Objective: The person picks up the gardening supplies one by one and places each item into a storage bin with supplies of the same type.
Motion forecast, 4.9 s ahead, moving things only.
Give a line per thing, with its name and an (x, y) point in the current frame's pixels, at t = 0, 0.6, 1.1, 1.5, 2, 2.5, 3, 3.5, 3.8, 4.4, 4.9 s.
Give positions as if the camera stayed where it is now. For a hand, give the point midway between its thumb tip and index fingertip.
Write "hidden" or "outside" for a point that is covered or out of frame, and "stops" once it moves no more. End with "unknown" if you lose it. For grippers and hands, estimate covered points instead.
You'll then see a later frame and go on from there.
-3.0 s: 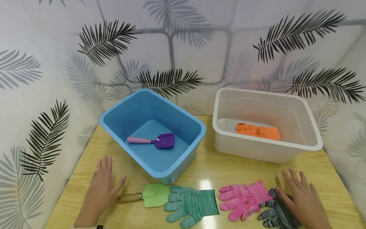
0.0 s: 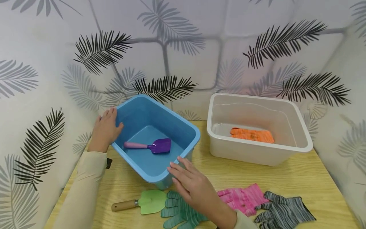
blue plastic bin: (149, 139) (147, 141) (147, 142) (147, 144) stops
left hand: (125, 115) (121, 119) (118, 124) (115, 127) (113, 134) (112, 140) unknown
right hand: (173, 170) (179, 166) (183, 162) (185, 161) (189, 158) (193, 155) (193, 155) unknown

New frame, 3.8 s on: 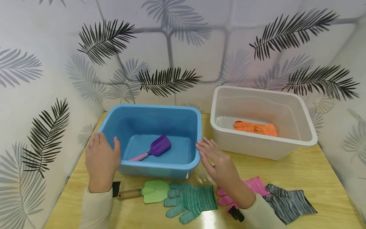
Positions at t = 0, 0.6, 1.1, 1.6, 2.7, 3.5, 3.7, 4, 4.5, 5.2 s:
white translucent plastic bin: (261, 122) (261, 122) (261, 122) (262, 122) (259, 124) (257, 129) (256, 131) (257, 133) (258, 139) (259, 142)
left hand: (116, 134) (152, 132) (231, 148) (243, 135) (242, 140) (239, 147) (239, 150) (240, 154) (241, 162) (241, 166)
right hand: (198, 148) (256, 127) (291, 110) (287, 107) (283, 108) (282, 113) (282, 115) (281, 118) (283, 123) (285, 126)

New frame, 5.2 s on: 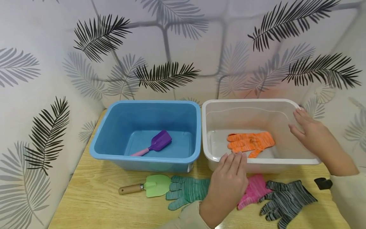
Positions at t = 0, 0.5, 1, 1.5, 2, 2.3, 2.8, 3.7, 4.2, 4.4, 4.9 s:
left hand: (240, 159) (240, 160) (241, 161) (235, 156) (158, 119) (119, 107) (109, 107) unknown
right hand: (285, 118) (286, 119) (287, 118) (298, 112) (278, 126) (233, 147) (174, 188) (159, 184) (157, 181) (157, 181) (158, 187)

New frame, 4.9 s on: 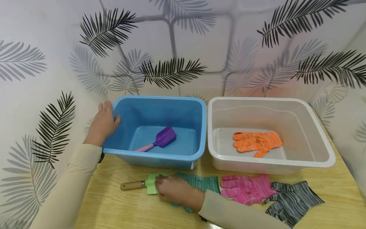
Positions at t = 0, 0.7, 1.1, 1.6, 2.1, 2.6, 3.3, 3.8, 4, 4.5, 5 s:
green trowel with wooden handle: (148, 183) (146, 183) (144, 182) (147, 181) (151, 183) (159, 185) (178, 188) (190, 191) (193, 190) (196, 186) (203, 178)
right hand: (162, 184) (160, 184) (160, 181) (163, 177) (166, 176) (174, 177) (190, 177) (202, 179) (205, 179) (212, 175) (223, 165)

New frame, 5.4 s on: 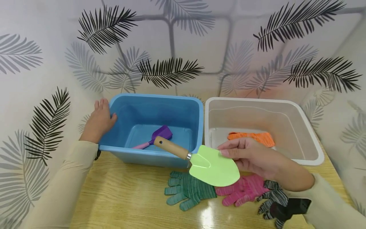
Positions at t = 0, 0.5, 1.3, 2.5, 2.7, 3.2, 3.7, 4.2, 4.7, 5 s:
green trowel with wooden handle: (196, 160) (185, 136) (162, 116) (142, 114) (139, 116) (141, 126) (146, 132) (148, 136) (147, 134) (145, 138)
right hand: (218, 150) (203, 134) (178, 116) (154, 110) (152, 113) (153, 122) (155, 126) stops

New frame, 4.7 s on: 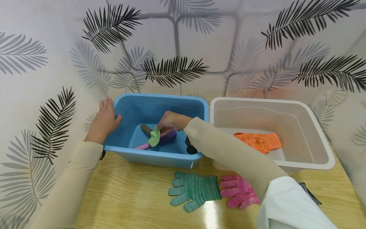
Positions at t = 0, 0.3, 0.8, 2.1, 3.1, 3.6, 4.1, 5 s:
right hand: (160, 128) (159, 128) (158, 127) (187, 94) (301, 102) (306, 109) stops

